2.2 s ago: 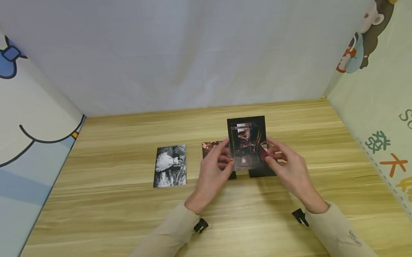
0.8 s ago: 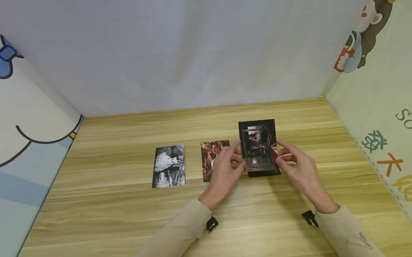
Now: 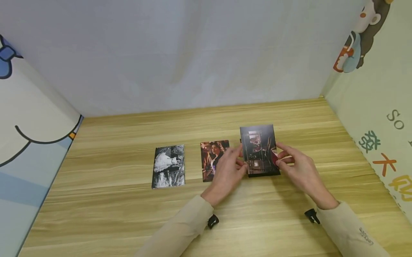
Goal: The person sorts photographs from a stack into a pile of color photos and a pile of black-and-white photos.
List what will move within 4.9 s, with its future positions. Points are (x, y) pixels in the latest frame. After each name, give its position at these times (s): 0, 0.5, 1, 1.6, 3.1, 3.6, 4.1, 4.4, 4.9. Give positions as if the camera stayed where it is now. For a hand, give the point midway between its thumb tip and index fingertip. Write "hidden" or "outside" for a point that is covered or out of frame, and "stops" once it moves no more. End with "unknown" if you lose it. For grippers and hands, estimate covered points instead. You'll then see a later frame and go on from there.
left hand: (240, 154) (240, 155) (240, 157) (240, 158) (244, 155) (230, 151) (214, 153) (208, 155) (205, 157)
right hand: (270, 151) (270, 153) (268, 155) (268, 156) (269, 153) (261, 151) (243, 155) (237, 156) (229, 159)

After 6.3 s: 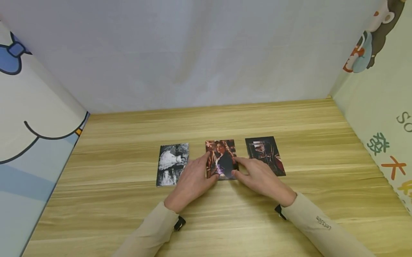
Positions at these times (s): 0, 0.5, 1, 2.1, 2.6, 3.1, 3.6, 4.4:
warm-toned color photo of a woman: (221, 159) (221, 158) (221, 155) (223, 152) (226, 151) (236, 149) (243, 148) (257, 148)
left hand: (210, 161) (208, 159) (206, 158) (204, 155) (206, 154) (215, 153) (223, 150) (234, 149)
right hand: (230, 162) (231, 162) (233, 159) (236, 154) (238, 153) (246, 151) (254, 150) (267, 151)

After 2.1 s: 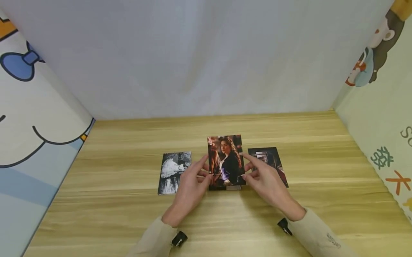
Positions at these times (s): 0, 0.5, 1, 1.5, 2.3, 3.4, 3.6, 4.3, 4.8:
warm-toned color photo of a woman: (226, 161) (229, 160) (238, 158) (245, 157) (259, 158) (270, 157) (270, 160) (271, 162) (269, 164)
left hand: (206, 163) (209, 162) (218, 161) (225, 159) (236, 158) (248, 160) (249, 163) (251, 164) (250, 167)
right hand: (238, 163) (241, 162) (249, 160) (256, 159) (270, 161) (281, 161) (281, 163) (282, 165) (280, 166)

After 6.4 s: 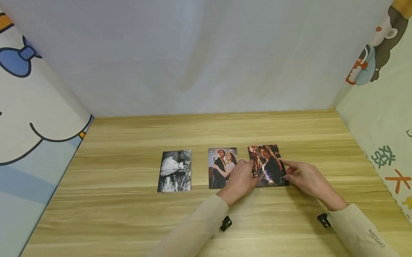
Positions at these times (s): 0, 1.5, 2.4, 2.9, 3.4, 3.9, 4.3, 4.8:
left hand: (251, 168) (253, 162) (223, 160) (213, 162) (211, 165) (211, 167) (212, 169) (213, 170)
right hand: (276, 166) (276, 158) (261, 157) (247, 162) (238, 164) (233, 165) (233, 166) (229, 170)

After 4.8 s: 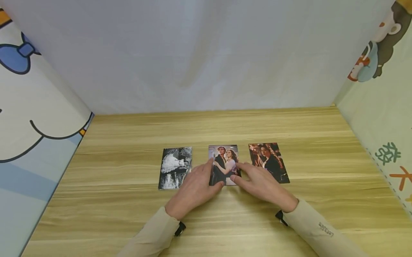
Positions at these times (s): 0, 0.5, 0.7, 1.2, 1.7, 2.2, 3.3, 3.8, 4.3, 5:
color photo of an embracing couple: (224, 165) (225, 164) (225, 164) (225, 162) (225, 160) (227, 159) (231, 156) (235, 155) (242, 154) (253, 152)
left hand: (214, 167) (212, 166) (210, 164) (208, 163) (207, 163) (209, 163) (212, 161) (217, 160) (223, 159) (233, 158)
right hand: (230, 167) (231, 166) (232, 165) (235, 164) (239, 160) (240, 159) (245, 157) (249, 155) (256, 155) (266, 153)

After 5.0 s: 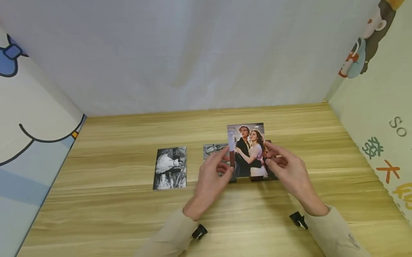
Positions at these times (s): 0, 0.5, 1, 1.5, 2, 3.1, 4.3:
color photo of an embracing couple: (247, 150) (254, 149) (261, 148) (264, 149) (265, 152) (263, 156) (263, 159)
left hand: (227, 156) (233, 154) (241, 154) (244, 154) (245, 155) (244, 159) (243, 167)
right hand: (260, 151) (267, 149) (272, 148) (275, 149) (275, 151) (271, 154) (270, 156)

